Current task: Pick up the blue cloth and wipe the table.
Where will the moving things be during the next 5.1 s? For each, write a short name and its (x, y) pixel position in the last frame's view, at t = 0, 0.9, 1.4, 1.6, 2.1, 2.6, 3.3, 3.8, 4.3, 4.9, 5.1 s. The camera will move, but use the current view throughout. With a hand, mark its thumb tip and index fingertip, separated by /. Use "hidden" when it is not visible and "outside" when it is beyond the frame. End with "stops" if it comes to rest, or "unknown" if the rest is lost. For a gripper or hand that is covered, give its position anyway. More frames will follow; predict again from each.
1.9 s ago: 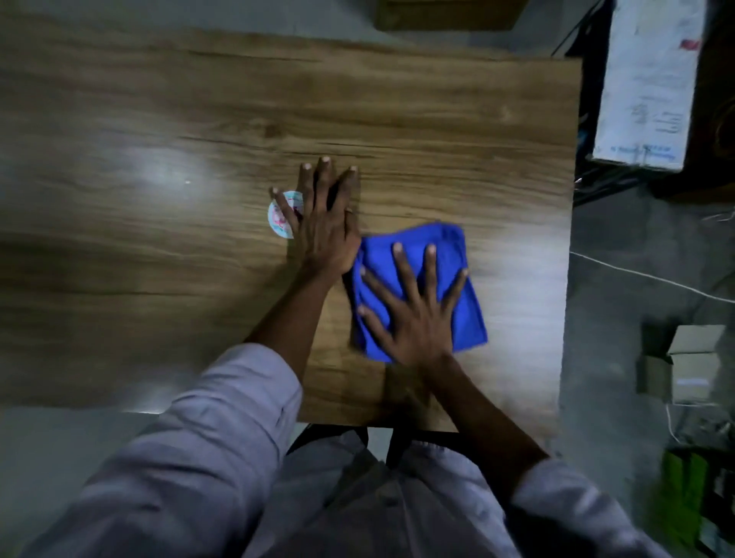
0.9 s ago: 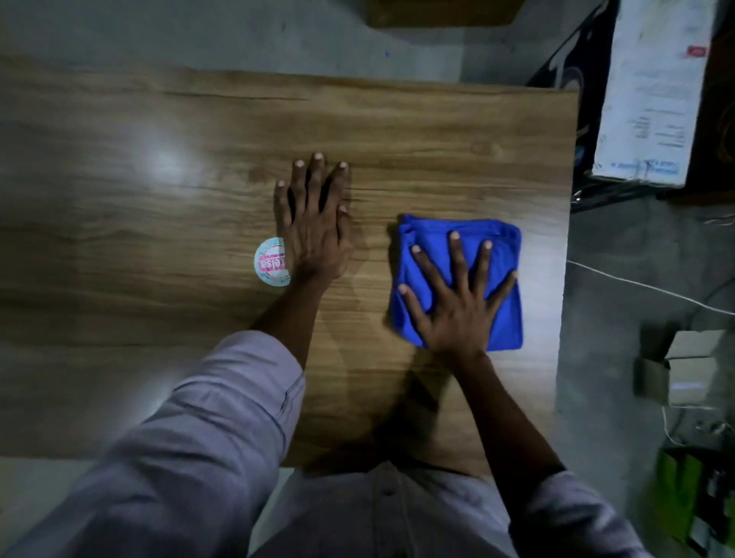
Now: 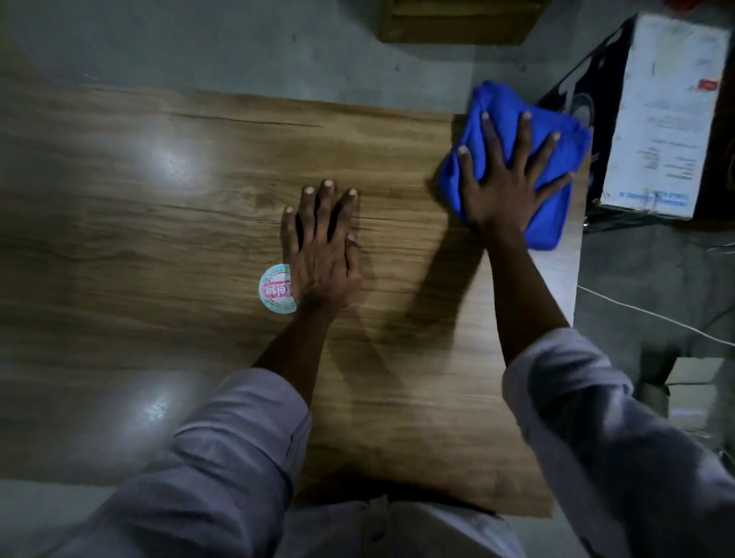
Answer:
blue cloth: (514, 166) (533, 171) (490, 204) (411, 259) (412, 305) (408, 334) (477, 317) (433, 347) (442, 383) (462, 423) (417, 447)
left hand: (348, 238)/(345, 191) (344, 243)/(330, 192) (346, 239)/(339, 192) (347, 237)/(342, 192) (344, 235)/(343, 194) (345, 240)/(346, 200) (338, 348)/(332, 308) (338, 349)/(331, 308) (341, 390)/(331, 349) (335, 416)/(330, 376) (333, 416)/(329, 376)
right hand: (467, 150)/(494, 118) (490, 161)/(517, 126) (444, 201)/(465, 163) (364, 267)/(374, 228) (362, 320)/(367, 281) (355, 356)/(357, 315) (431, 321)/(443, 283) (390, 359)/(393, 319) (399, 393)/(402, 355) (419, 408)/(445, 374) (368, 445)/(383, 409)

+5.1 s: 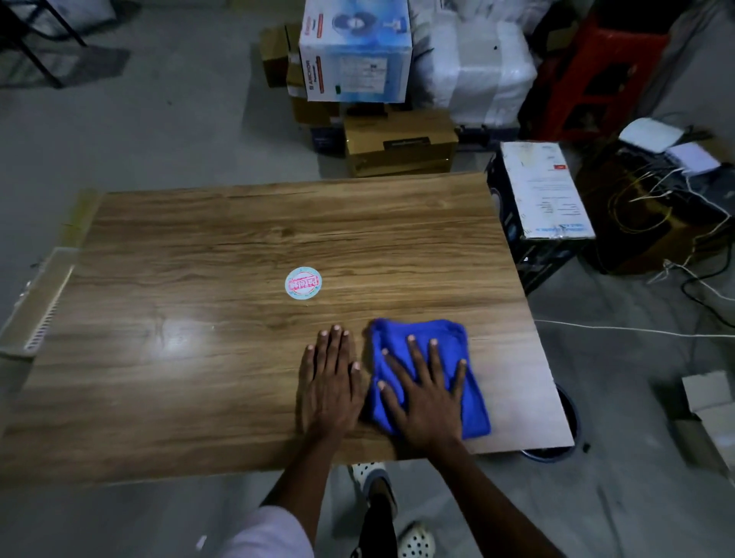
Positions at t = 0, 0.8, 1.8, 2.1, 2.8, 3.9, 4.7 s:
blue cloth: (426, 379) (478, 363) (477, 416) (431, 417) (375, 344) (399, 352) (363, 315)
left hand: (351, 365)/(343, 337) (355, 364)/(346, 336) (339, 436)/(337, 396) (337, 429)/(337, 396) (307, 340)/(300, 312) (304, 339)/(300, 308) (301, 341)/(295, 307)
right hand: (384, 386)/(391, 351) (438, 356)/(452, 326) (434, 423)/(440, 384) (391, 401)/(408, 374) (338, 344)/(354, 317) (362, 345)/(385, 321) (328, 315)/(347, 292)

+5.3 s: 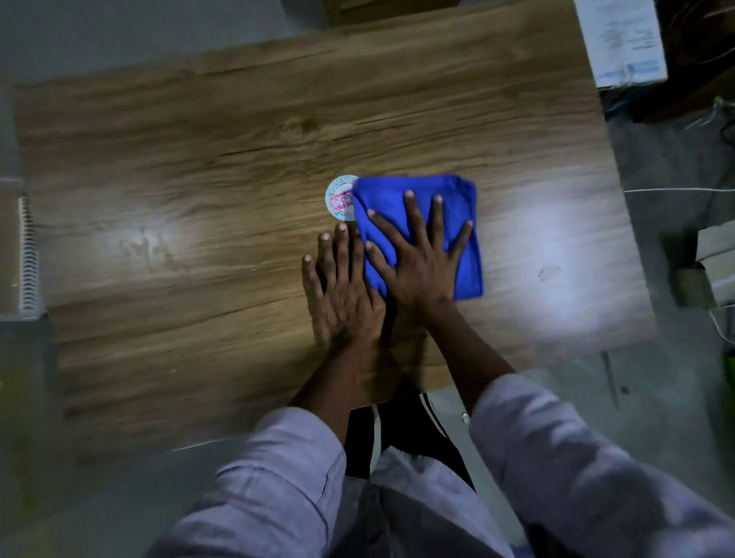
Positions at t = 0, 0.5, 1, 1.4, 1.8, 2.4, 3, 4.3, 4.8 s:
blue cloth: (419, 237) (510, 267) (454, 206) (427, 260) (470, 184) (448, 115) (455, 61) (391, 102) (361, 81)
left hand: (364, 276)/(346, 234) (363, 272)/(346, 234) (363, 271)/(348, 235) (360, 264)/(346, 228) (357, 197)/(349, 155) (347, 155)/(338, 115) (347, 148)/(337, 109) (345, 156)/(327, 122) (344, 153)/(330, 138)
right hand: (374, 248)/(382, 211) (462, 266)/(486, 233) (414, 214)/(424, 181) (382, 263)/(392, 229) (426, 186)/(442, 154) (408, 122)/(418, 93) (412, 67)/(425, 39) (358, 129)/(350, 93) (330, 104)/(321, 76)

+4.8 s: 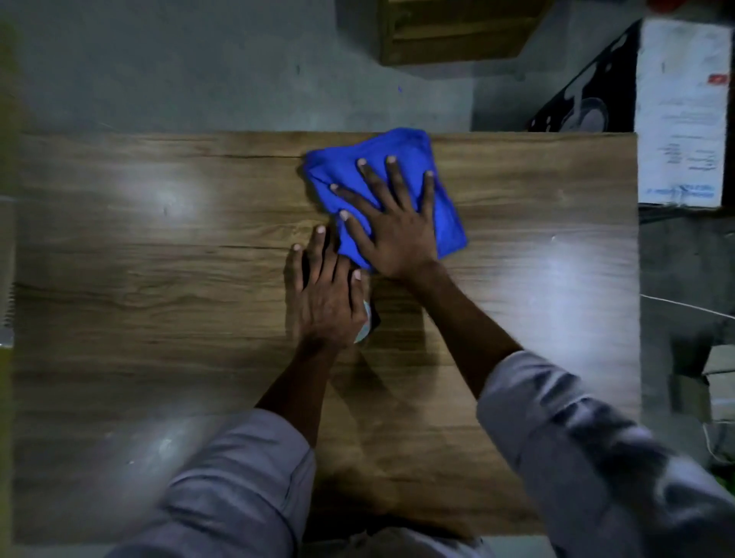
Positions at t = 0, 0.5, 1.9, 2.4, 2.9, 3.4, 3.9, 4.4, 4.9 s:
blue cloth: (386, 200) (423, 232) (431, 281) (415, 352) (408, 411) (416, 424) (436, 467) (400, 503) (328, 493)
left hand: (351, 273)/(342, 248) (352, 274)/(341, 235) (352, 279)/(345, 236) (343, 354)/(333, 313) (337, 389)/(327, 343) (338, 389)/(327, 344) (332, 423)/(327, 381) (314, 471)/(302, 428) (256, 475)/(253, 433)
right hand: (347, 219)/(344, 185) (387, 257)/(381, 220) (388, 275)/(402, 240) (370, 362)/(376, 323) (367, 422)/(369, 384) (373, 434)/(375, 397) (395, 475)/(399, 438) (357, 510)/(363, 477) (281, 508)/(290, 468)

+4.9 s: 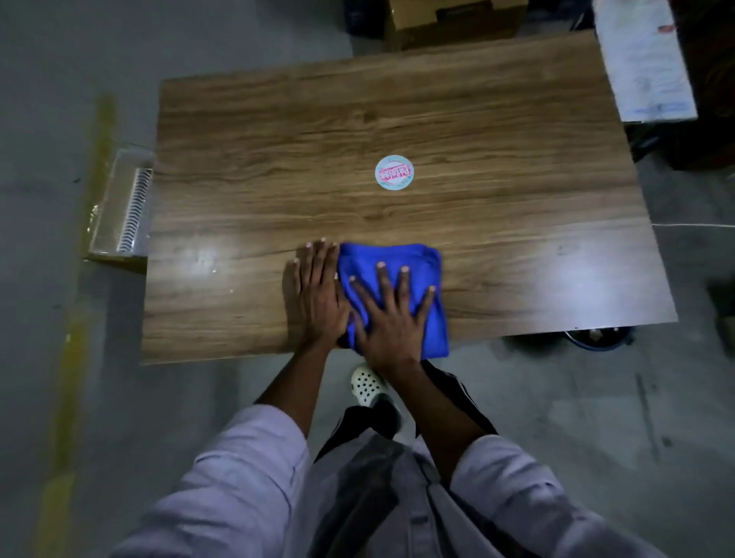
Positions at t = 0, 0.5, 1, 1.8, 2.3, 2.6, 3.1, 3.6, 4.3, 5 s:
blue cloth: (393, 299) (492, 242) (467, 286) (462, 259) (428, 282) (412, 221) (447, 218) (443, 225) (435, 186) (406, 115)
left hand: (335, 275)/(330, 247) (326, 267)/(320, 242) (328, 267)/(318, 244) (340, 270)/(317, 241) (341, 270)/(316, 241) (338, 269)/(316, 240) (340, 224)/(328, 201) (347, 194)/(336, 166) (346, 192)/(334, 163) (346, 139)/(341, 115)
right hand: (355, 313)/(360, 280) (447, 231)/(472, 213) (426, 291)/(446, 264) (421, 253)/(445, 233) (391, 291)/(405, 261) (373, 220)/(393, 197) (409, 214)/(430, 190) (408, 230)/(423, 203) (397, 192)/(413, 167) (371, 117)/(384, 99)

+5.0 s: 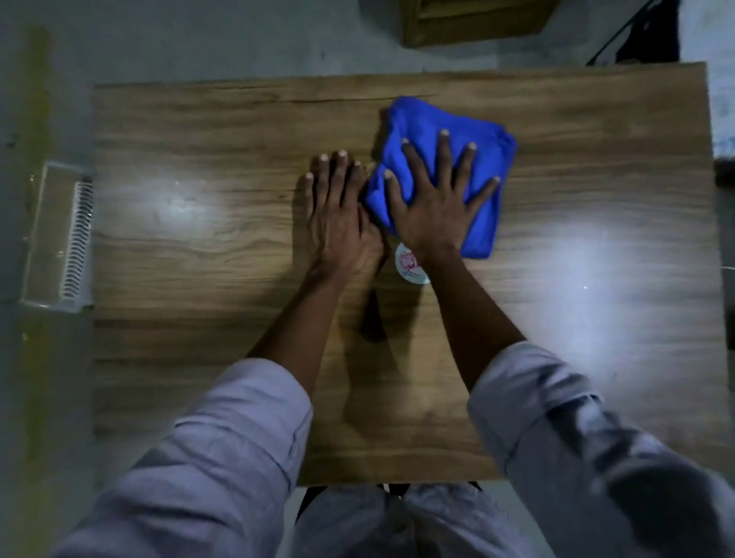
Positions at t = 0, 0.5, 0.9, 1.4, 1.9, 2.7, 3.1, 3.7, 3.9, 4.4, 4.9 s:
blue cloth: (442, 177) (448, 124) (431, 154) (404, 148) (411, 135) (414, 126) (480, 165) (469, 215) (425, 277) (420, 344) (426, 384)
left hand: (359, 207)/(353, 168) (355, 179)/(349, 137) (356, 179)/(342, 135) (362, 180)/(342, 142) (357, 183)/(344, 141) (355, 179)/(343, 138) (352, 181)/(345, 137) (354, 193)/(347, 156) (342, 240)/(338, 201) (339, 335)/(326, 292) (340, 400)/(328, 356)
right hand: (394, 178)/(413, 148) (401, 122)/(419, 93) (391, 171)/(398, 136) (369, 162)/(371, 126) (370, 157)/(375, 121) (375, 138)/(381, 104) (433, 165)/(451, 136) (421, 211)/(439, 182) (383, 306)/(376, 272) (383, 368)/(375, 334) (394, 405)/(386, 372)

